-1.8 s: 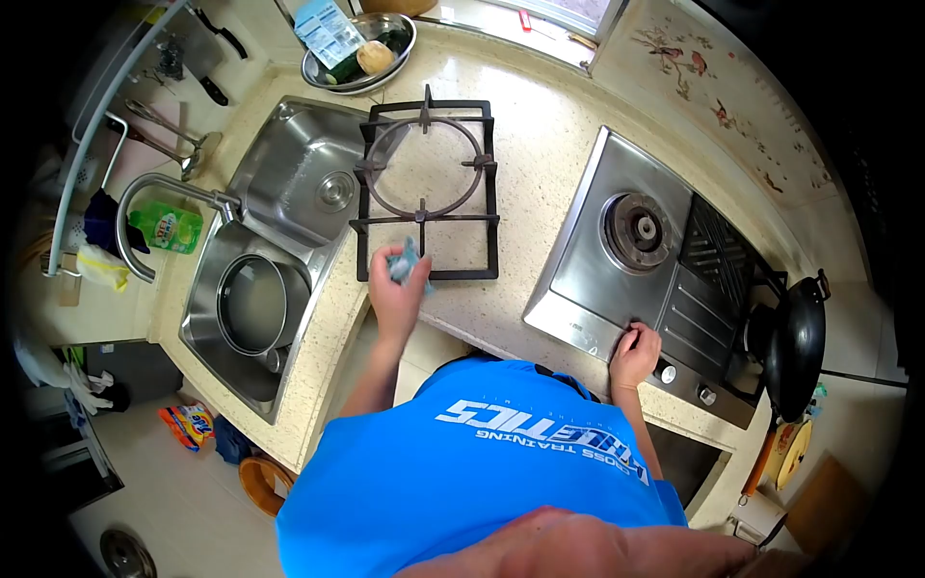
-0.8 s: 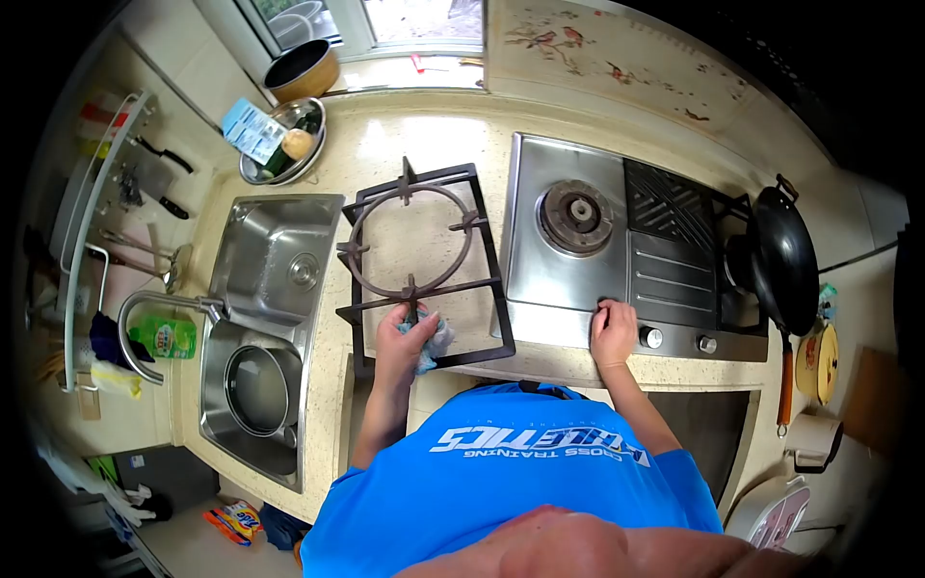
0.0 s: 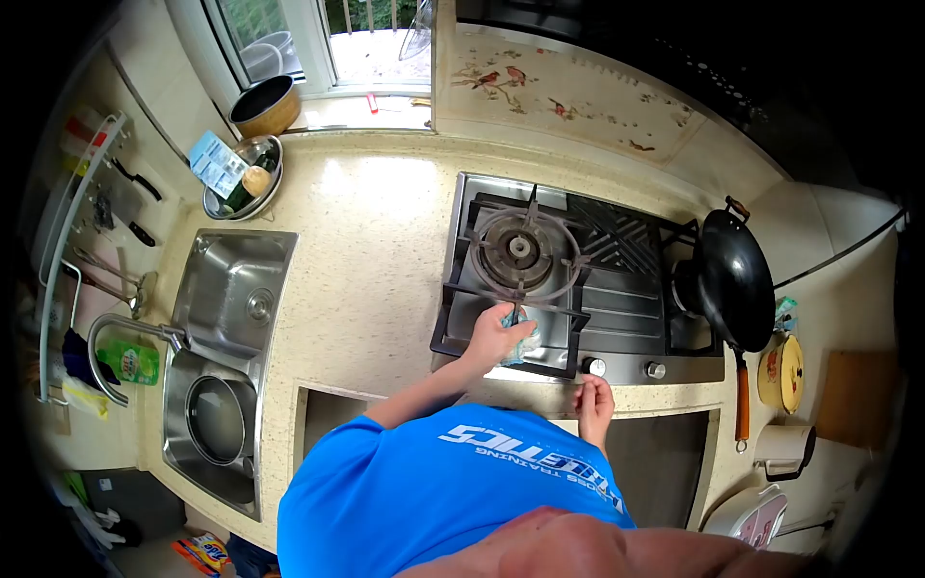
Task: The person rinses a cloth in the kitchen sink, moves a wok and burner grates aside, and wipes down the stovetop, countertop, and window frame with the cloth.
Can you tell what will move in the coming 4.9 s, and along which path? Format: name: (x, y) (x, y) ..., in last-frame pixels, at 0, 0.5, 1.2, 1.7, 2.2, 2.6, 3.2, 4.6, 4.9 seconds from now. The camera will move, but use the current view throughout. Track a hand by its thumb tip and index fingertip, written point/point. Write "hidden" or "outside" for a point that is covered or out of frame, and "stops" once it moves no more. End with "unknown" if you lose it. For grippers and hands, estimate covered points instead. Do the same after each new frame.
black burner grate: (517, 280) (519, 264) (514, 256) stops
light blue cloth: (520, 335) (525, 317) (455, 342) (411, 326) (339, 197) (359, 173) (302, 277) (258, 516) (230, 454)
left hand: (533, 325)/(528, 325) (535, 307)/(527, 307) (452, 317)/(452, 326) (426, 341)/(428, 321) (351, 200)/(349, 186) (373, 173)/(377, 166) (317, 283)/(313, 271) (250, 521)/(246, 514) (222, 456)/(222, 447)
right hand: (590, 381)/(583, 378) (598, 361)/(592, 357) (563, 328)/(556, 323) (527, 328)/(528, 325) (524, 329)/(530, 326) (521, 326)/(529, 326) (523, 331)/(530, 328) (528, 328)/(532, 325) (536, 329)/(537, 327)

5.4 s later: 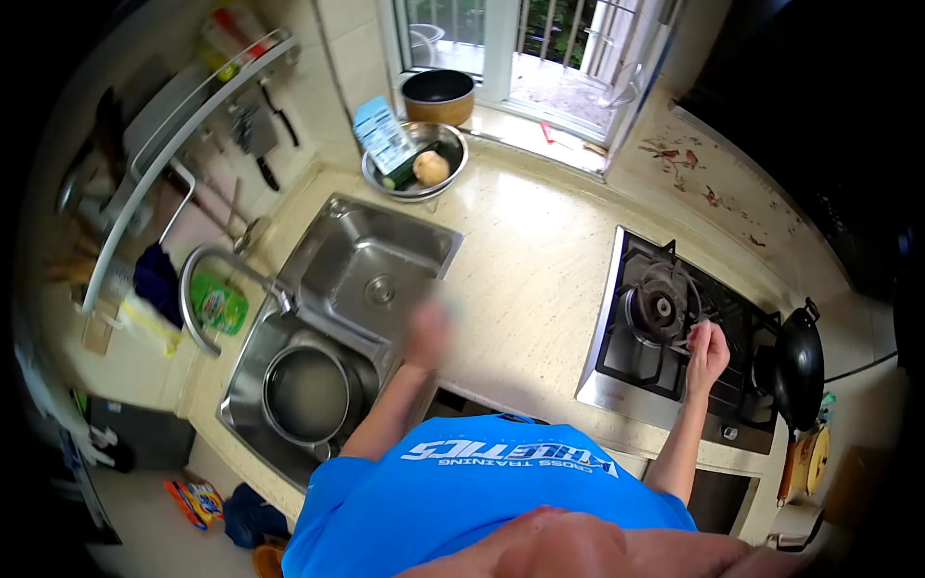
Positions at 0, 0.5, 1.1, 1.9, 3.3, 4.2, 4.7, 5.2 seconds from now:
light blue cloth: (442, 311) (457, 304) (459, 307) (453, 307) (490, 114) (525, 127) (591, 152) (579, 166)
red lighter: (546, 133) (546, 133) (546, 133) (546, 133) (539, 236) stops
left hand: (445, 317)/(441, 307) (461, 308)/(460, 296) (461, 308)/(459, 299) (458, 309)/(455, 299) (500, 119)/(493, 115) (545, 131)/(542, 129) (603, 159)/(606, 152) (584, 176)/(584, 175)
right hand: (702, 321)/(691, 328) (576, 173)/(580, 172) (590, 141)/(598, 144) (580, 139)/(587, 141) (535, 245)/(539, 238) stops

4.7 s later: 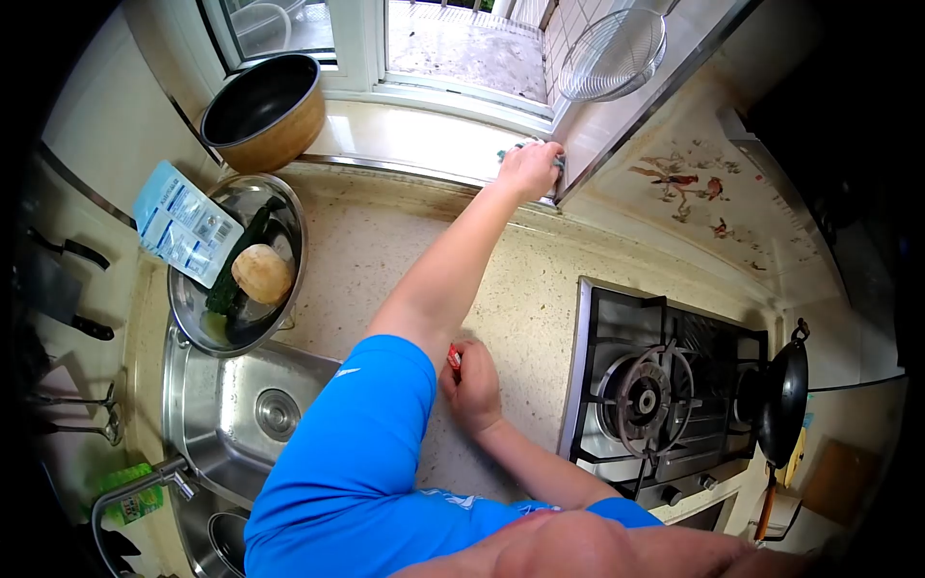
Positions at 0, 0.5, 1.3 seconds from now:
light blue cloth: (532, 156) (517, 195) (328, 119)
left hand: (555, 169)/(558, 154) (526, 212)/(527, 211) (263, 108)/(303, 111)

